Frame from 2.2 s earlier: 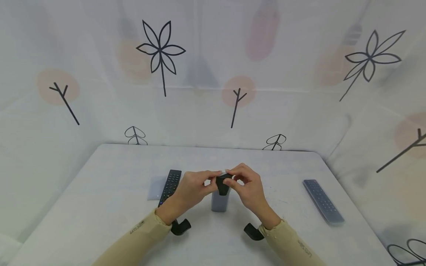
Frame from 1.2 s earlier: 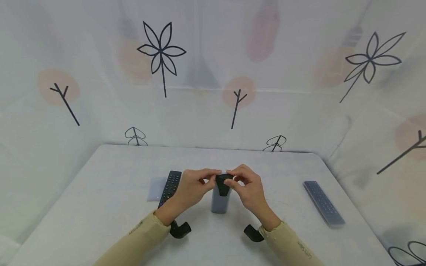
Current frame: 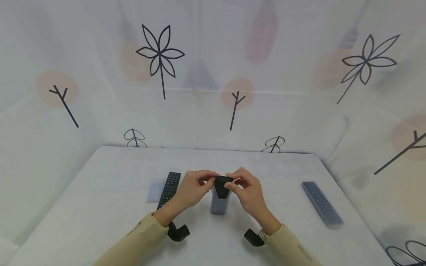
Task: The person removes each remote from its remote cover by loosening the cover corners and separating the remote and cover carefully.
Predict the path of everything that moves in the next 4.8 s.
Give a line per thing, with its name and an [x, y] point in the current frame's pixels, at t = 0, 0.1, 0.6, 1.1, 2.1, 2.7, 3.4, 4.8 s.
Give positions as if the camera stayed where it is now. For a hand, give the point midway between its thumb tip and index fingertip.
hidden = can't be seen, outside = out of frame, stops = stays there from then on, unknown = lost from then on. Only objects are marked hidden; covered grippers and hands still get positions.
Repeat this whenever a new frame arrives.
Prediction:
left hand: [223, 179] [224, 179] [223, 178] [221, 183] [217, 186] [217, 187] [218, 190] [219, 191]
right hand: [232, 181] [232, 181] [232, 180] [233, 181] [237, 188] [236, 190] stops

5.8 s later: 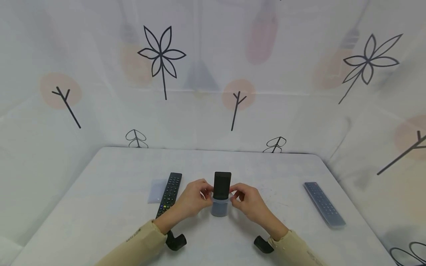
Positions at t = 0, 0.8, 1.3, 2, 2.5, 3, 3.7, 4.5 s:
left hand: [219, 197] [219, 201] [218, 202] [218, 204] [218, 205] [218, 206] stops
right hand: [235, 197] [236, 201] [235, 202] [235, 204] [235, 206] [235, 207] [235, 206] [235, 199]

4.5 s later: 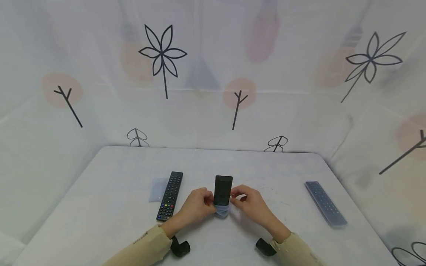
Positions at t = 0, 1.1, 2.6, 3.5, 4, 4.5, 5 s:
black remote control: [222, 196] [222, 195] [226, 195] [231, 194] [232, 194] [236, 195] [235, 192]
translucent silicone remote cover: [222, 210] [222, 210] [222, 210] [222, 207] [220, 205] [223, 207] [221, 201]
left hand: [219, 208] [219, 208] [219, 200] [224, 194] [224, 192] [226, 194] [222, 191]
right hand: [236, 198] [233, 181] [237, 177] [247, 174] [248, 177] [251, 176] [256, 175]

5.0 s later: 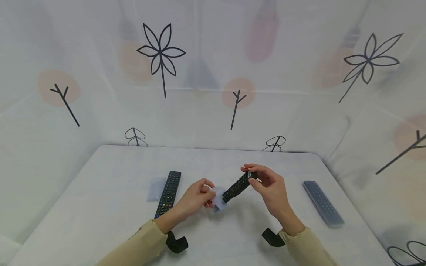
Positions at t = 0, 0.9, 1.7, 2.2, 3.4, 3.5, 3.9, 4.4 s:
black remote control: [233, 191] [234, 186] [229, 182] [232, 182] [236, 184] [236, 184] [236, 184] [238, 189]
translucent silicone remote cover: [219, 200] [214, 192] [209, 185] [208, 182] [210, 182] [210, 182] [211, 182] [210, 187]
left hand: [221, 191] [215, 187] [208, 181] [207, 177] [206, 182] [207, 182] [208, 182] [206, 187]
right hand: [254, 175] [258, 175] [258, 175] [258, 177] [264, 182] [264, 182] [264, 182] [266, 185]

